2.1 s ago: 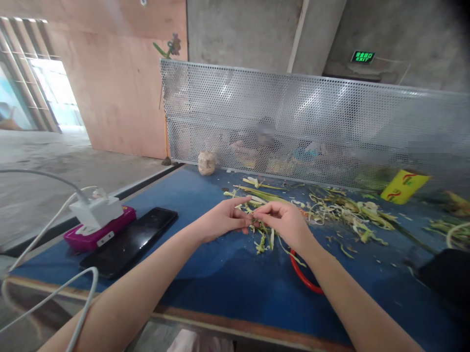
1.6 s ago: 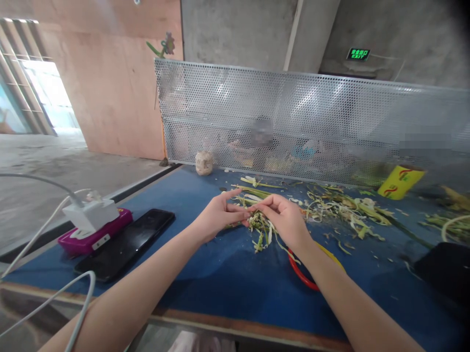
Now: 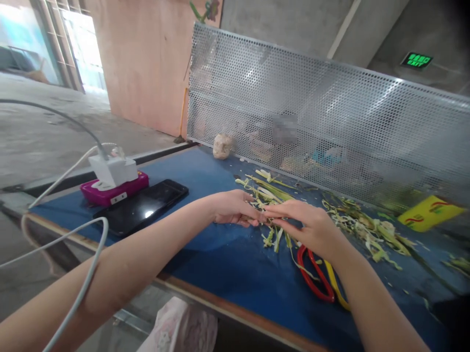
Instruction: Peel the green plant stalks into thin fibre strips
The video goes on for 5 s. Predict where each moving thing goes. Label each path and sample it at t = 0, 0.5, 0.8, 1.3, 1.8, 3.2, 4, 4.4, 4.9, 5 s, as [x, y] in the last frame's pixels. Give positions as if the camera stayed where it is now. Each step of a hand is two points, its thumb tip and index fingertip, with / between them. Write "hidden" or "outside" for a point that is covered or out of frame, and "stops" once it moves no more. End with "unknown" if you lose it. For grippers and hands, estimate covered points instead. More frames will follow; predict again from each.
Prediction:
green plant stalk with peeled strips: [267, 222] [266, 225] [268, 225] [268, 225] [270, 228] [270, 235] [271, 228] [273, 227] [279, 217] [281, 214]
left hand: [268, 222]/[257, 199] [266, 227]/[253, 203] [265, 228]/[254, 202] [270, 226]/[253, 202] [268, 228]/[253, 203] [266, 234]/[264, 213] [267, 229]/[272, 214] [266, 227]/[273, 218] [272, 210]/[271, 194] [273, 211]/[271, 188]
right hand: [278, 222]/[263, 212] [275, 223]/[261, 215] [275, 225]/[265, 220] [272, 225]/[265, 221] [273, 228]/[266, 225] [274, 231]/[268, 233] [279, 229]/[266, 223] [283, 222]/[272, 212] [284, 212]/[282, 214] [286, 208]/[284, 207]

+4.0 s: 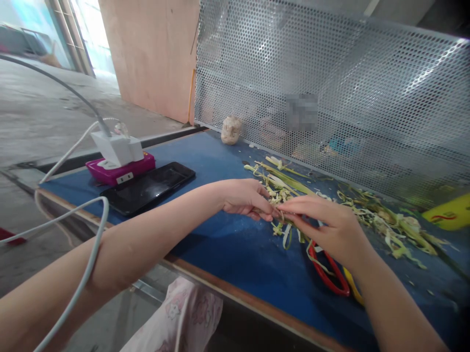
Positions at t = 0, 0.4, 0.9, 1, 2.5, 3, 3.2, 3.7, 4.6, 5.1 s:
green plant stalk with peeled strips: [282, 216] [285, 215] [292, 205] [294, 202] [284, 206] [287, 201] [292, 200] [293, 216] [288, 238] [298, 226]
left hand: [279, 217]/[283, 201] [277, 214]/[284, 206] [285, 197]/[283, 180] [286, 197]/[283, 174] [283, 203]/[278, 173] [287, 199]/[274, 172] [290, 198]/[273, 177] [284, 212]/[287, 197] [281, 224]/[286, 221] [289, 212]/[297, 209]
right hand: [292, 217]/[278, 210] [298, 210]/[285, 199] [298, 199]/[296, 201] [301, 196]/[298, 194] [288, 206]/[289, 207] [292, 199]/[285, 197] [296, 196]/[290, 197] [299, 214]/[288, 216] [293, 230]/[284, 232] [300, 217]/[294, 219]

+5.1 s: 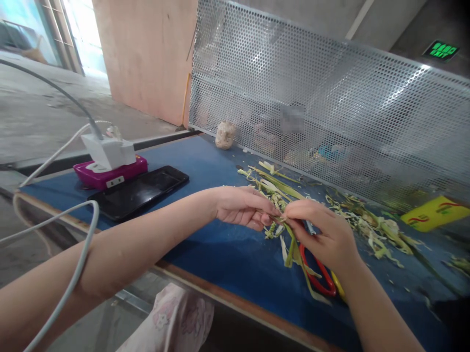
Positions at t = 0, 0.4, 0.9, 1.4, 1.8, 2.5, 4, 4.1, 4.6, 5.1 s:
green plant stalk with peeled strips: [288, 229] [290, 227] [290, 224] [284, 214] [281, 210] stops
left hand: [280, 216]/[287, 213] [280, 219]/[283, 215] [283, 216]/[278, 198] [281, 205]/[271, 174] [282, 206]/[275, 176] [282, 207]/[279, 164] [277, 202]/[283, 161] [277, 203]/[284, 161] [275, 199]/[279, 161] [275, 204]/[285, 165]
right hand: [290, 221]/[284, 223] [296, 218]/[285, 220] [291, 216]/[285, 215] [287, 209]/[281, 207] [287, 208]/[283, 210] [289, 206]/[287, 212] [287, 206]/[283, 206] [288, 207]/[284, 206] [288, 206]/[281, 201] [287, 206]/[285, 209]

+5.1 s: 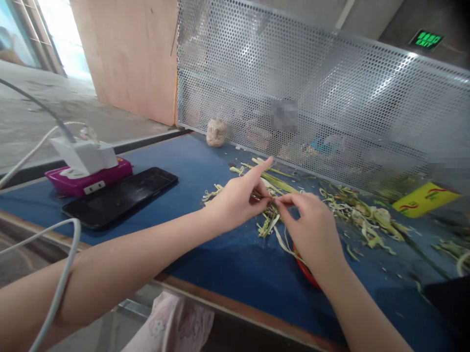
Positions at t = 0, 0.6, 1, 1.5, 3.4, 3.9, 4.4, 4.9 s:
green plant stalk with peeled strips: [274, 206] [273, 209] [272, 211] [274, 212] hidden hidden [269, 220] [264, 220]
left hand: [267, 202]/[275, 161] [265, 199]/[264, 161] [265, 199]/[264, 160] [262, 201]/[281, 160] unknown
right hand: [279, 203]/[278, 206] [283, 211]/[277, 216] [274, 211]/[280, 209] [276, 211]/[276, 219] unknown

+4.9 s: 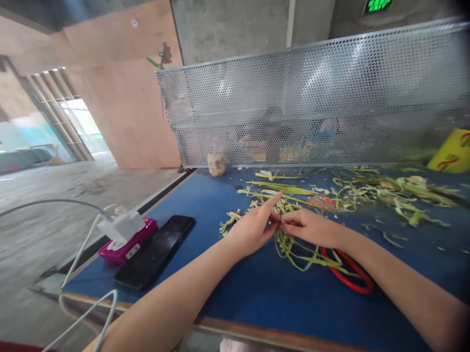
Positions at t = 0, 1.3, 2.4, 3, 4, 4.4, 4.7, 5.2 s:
green plant stalk with peeled strips: [283, 235] [288, 219] [282, 227] [293, 228] [292, 237] stops
left hand: [274, 227]/[281, 193] [273, 219]/[281, 198] [274, 216]/[270, 190] [280, 220]/[267, 181] [282, 223]/[267, 176] [284, 221]/[270, 179] [285, 230]/[276, 190] [288, 223]/[274, 185]
right hand: [281, 226]/[292, 235] [290, 209]/[282, 210] [280, 222]/[280, 219] [285, 218]/[286, 221] [284, 226]/[285, 229] [285, 219]/[286, 226] [287, 219]/[284, 224] [290, 219]/[290, 223]

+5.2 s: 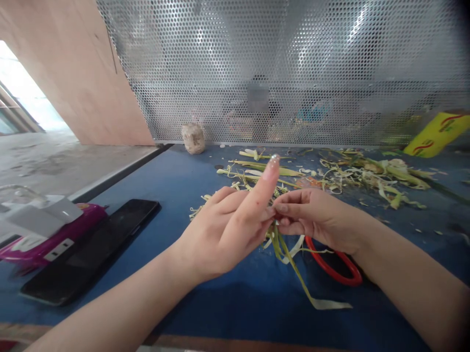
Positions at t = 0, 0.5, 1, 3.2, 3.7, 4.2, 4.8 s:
green plant stalk with peeled strips: [278, 233] [284, 219] [290, 220] [267, 244] [268, 245] [281, 234] [274, 226]
left hand: [272, 217]/[256, 162] [272, 218]/[268, 153] [271, 221]/[265, 158] [273, 235]/[214, 124] [271, 222]/[223, 118] [277, 232]/[247, 134] [271, 231]/[277, 151]
right hand: [274, 207]/[273, 212] [284, 202]/[290, 206] [283, 208]/[287, 211] unknown

